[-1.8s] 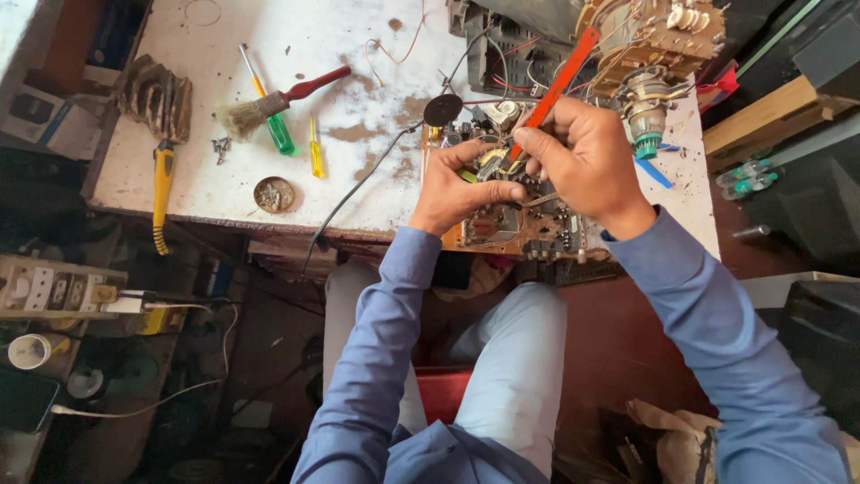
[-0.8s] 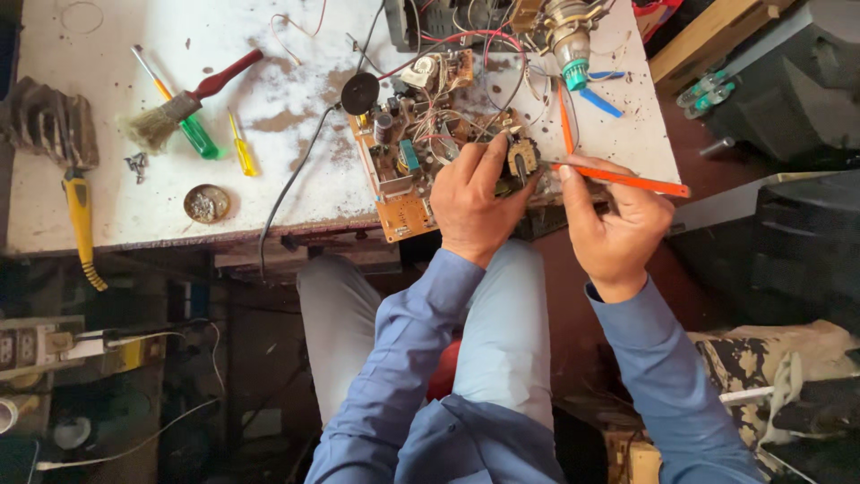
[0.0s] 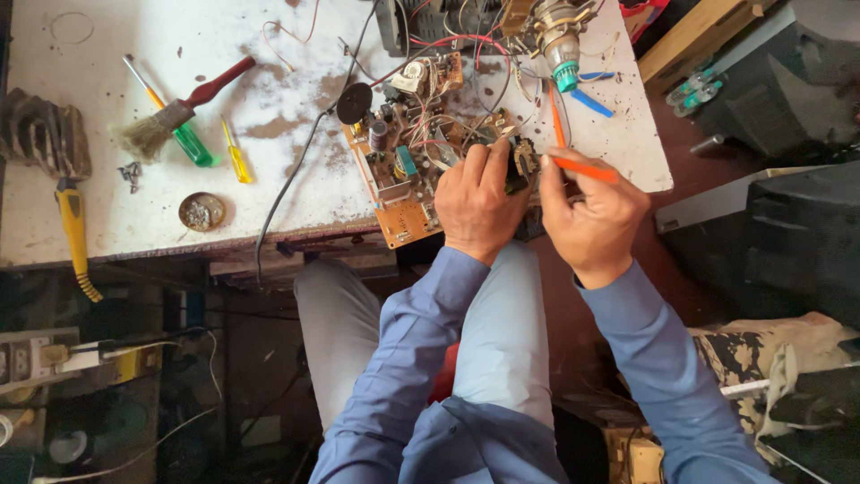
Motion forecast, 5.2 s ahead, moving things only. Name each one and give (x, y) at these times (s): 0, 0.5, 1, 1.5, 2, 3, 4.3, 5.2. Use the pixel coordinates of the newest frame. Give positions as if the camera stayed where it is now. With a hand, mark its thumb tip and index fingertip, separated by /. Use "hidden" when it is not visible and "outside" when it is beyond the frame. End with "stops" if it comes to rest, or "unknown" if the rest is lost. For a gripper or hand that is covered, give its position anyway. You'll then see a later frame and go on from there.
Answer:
orange hacksaw blade: (578, 165) (591, 152) (592, 155) (606, 154) (604, 171) (609, 157) (604, 105) (618, 93)
left hand: (532, 173)/(505, 136) (529, 177)/(506, 135) (531, 177)/(508, 135) (530, 179)/(509, 136) (533, 176)/(510, 136) (537, 177)/(505, 137) (536, 191)/(502, 136) (527, 187)/(493, 132)
right hand: (555, 156)/(562, 145) (567, 143)/(569, 139) (565, 145)/(572, 134) (563, 145)/(566, 135) (558, 150)/(562, 142) (558, 141)/(561, 134) (564, 125)/(562, 128) (570, 112)/(569, 114)

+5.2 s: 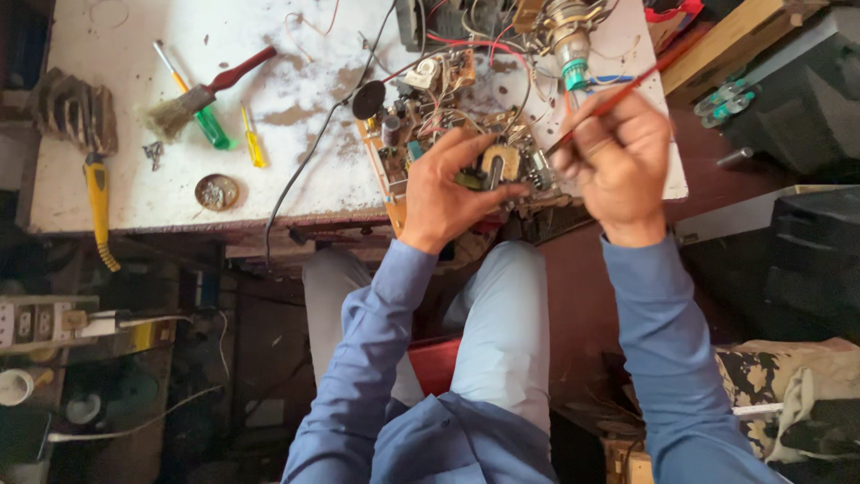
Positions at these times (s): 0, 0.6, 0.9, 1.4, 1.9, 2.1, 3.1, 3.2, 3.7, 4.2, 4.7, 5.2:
orange hacksaw blade: (611, 101) (473, 79) (467, 58) (469, 43) (475, 43) (463, 34) (481, 110) (457, 115) (431, 101) (430, 95) (433, 96) (422, 97)
black flyback transformer with tan pin base: (499, 164) (433, 109) (431, 111) stops
left hand: (521, 190)/(491, 134) (450, 133)/(447, 101) (443, 135)/(447, 106) (440, 132)/(447, 106) stops
right hand: (564, 117)/(564, 120) (462, 83)/(462, 79) (445, 79)/(441, 76) (444, 73)/(438, 70) (437, 74)/(434, 68) (438, 60)/(433, 54) (492, 131)/(477, 96) (483, 129)/(466, 84) (447, 106)/(445, 101) (450, 97)/(450, 95) (444, 88)/(450, 92) (440, 100)/(439, 95)

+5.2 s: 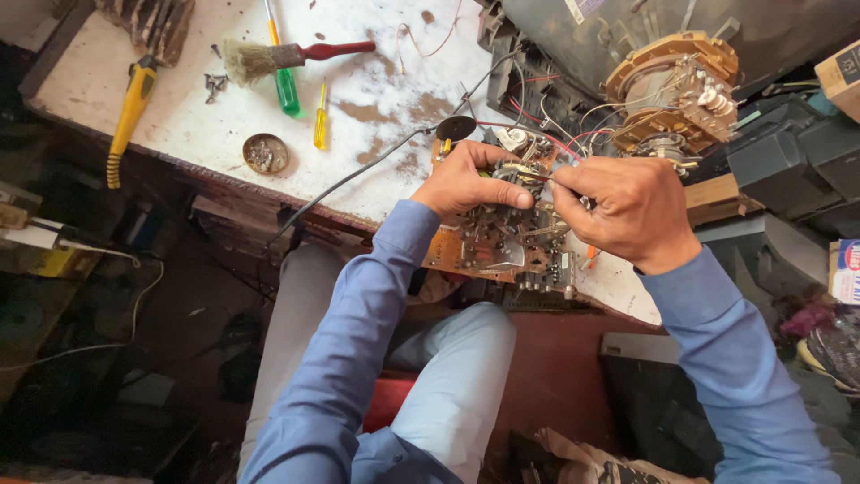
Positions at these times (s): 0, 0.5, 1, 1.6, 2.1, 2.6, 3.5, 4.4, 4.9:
orange hacksaw blade: (542, 176) (546, 171) (547, 172) (549, 175) (551, 178) (554, 177) (550, 175) (565, 167) (574, 168)
right hand: (559, 186)/(560, 181) (564, 180)/(563, 175) (558, 180)/(560, 176) (567, 182)/(569, 182) (569, 185)/(570, 184) (571, 188)/(574, 186) (569, 182)/(574, 185) (574, 175)/(586, 191) (578, 174)/(585, 183)

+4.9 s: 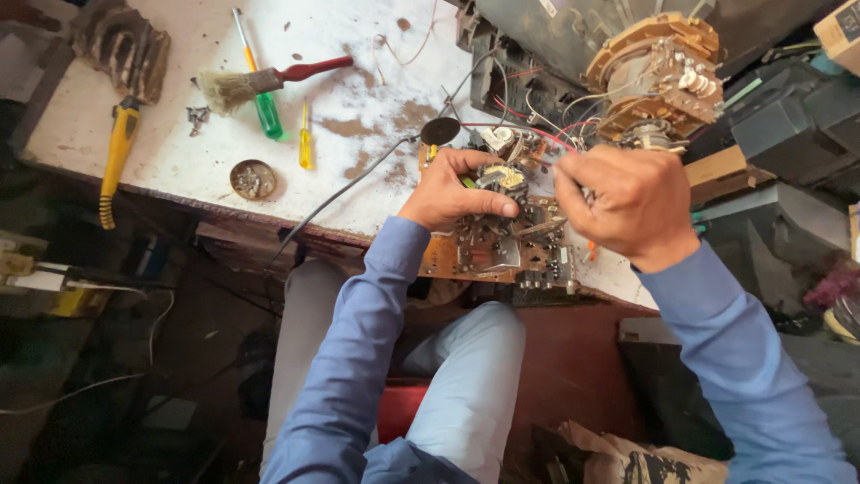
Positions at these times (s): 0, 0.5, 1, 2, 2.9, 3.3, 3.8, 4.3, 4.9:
orange hacksaw blade: (555, 160) (595, 193) (588, 213) (602, 268) (606, 265) (649, 271) (600, 265) (610, 273) (627, 281)
black flyback transformer with tan pin base: (500, 183) (530, 191) (545, 221) (584, 249) stops
left hand: (508, 210)/(516, 176) (550, 230)/(537, 174) (558, 241)/(542, 195) (578, 271)/(590, 217) (572, 267)/(588, 219) stops
right hand: (560, 166)/(568, 175) (605, 212)/(609, 209) (588, 236)/(586, 230) (600, 284)/(611, 276) (602, 278)/(610, 272) (630, 284)/(640, 277) (598, 278)/(607, 270) (611, 285)/(620, 281) (615, 287)/(620, 282)

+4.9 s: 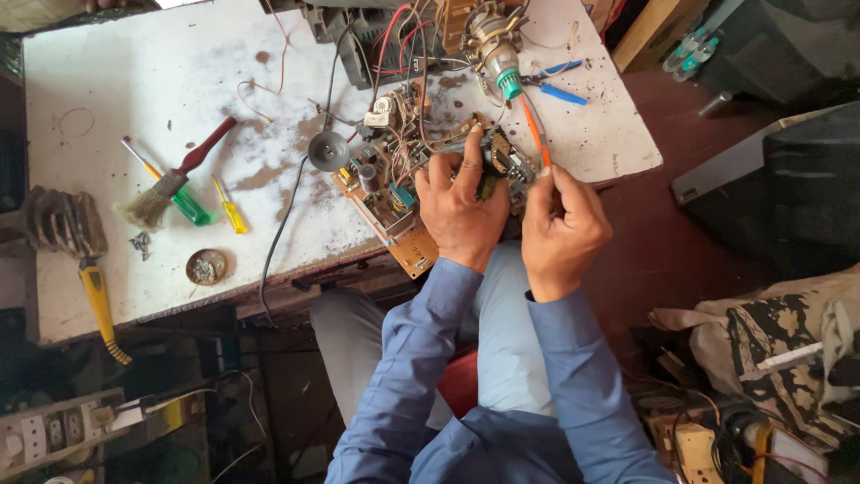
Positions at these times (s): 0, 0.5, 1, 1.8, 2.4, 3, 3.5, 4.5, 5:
orange hacksaw blade: (546, 161) (540, 154) (545, 159) (519, 157) (500, 167) (498, 166) (511, 164) (494, 176) (504, 173)
right hand: (537, 174)/(540, 166) (538, 168)/(543, 159) (538, 173)/(542, 162) (531, 173)/(533, 165) (508, 181)/(514, 171) (503, 180)/(508, 169) (517, 177)/(522, 167) (504, 190)/(508, 180) (514, 187)/(518, 177)

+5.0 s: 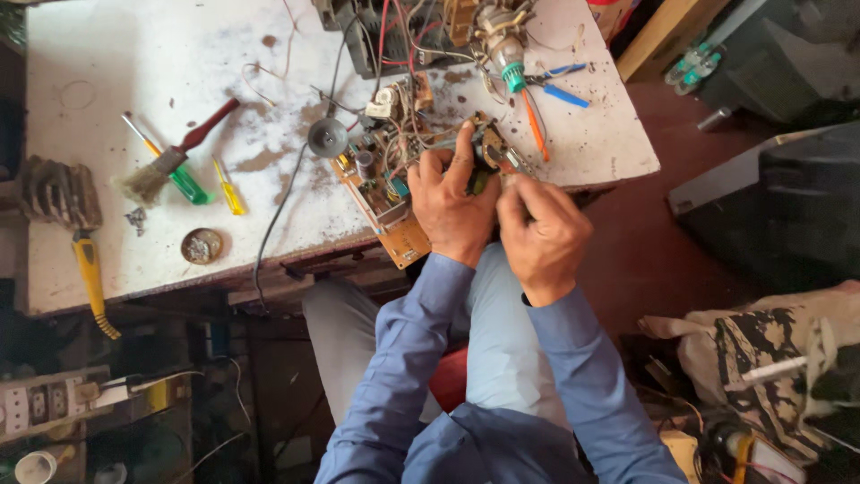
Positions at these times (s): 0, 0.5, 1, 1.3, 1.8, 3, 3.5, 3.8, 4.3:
orange hacksaw blade: (507, 167) (498, 175) (513, 175) (509, 182) (507, 183) (516, 141) (545, 125) (534, 127) (520, 144)
left hand: (490, 176)/(466, 125) (493, 176)/(466, 123) (491, 174)/(465, 123) (491, 174)/(466, 123) (491, 174)/(466, 124) (494, 165)/(467, 117) (494, 161)/(474, 115) (492, 155)/(474, 112) (490, 153)/(472, 110)
right hand: (516, 182)/(520, 172) (509, 190)/(514, 179) (516, 188)/(519, 179) (513, 193)/(516, 184) (517, 194)/(522, 186) (517, 157)/(521, 148) (541, 149)/(542, 139) (532, 150)/(533, 145) (525, 154)/(528, 145)

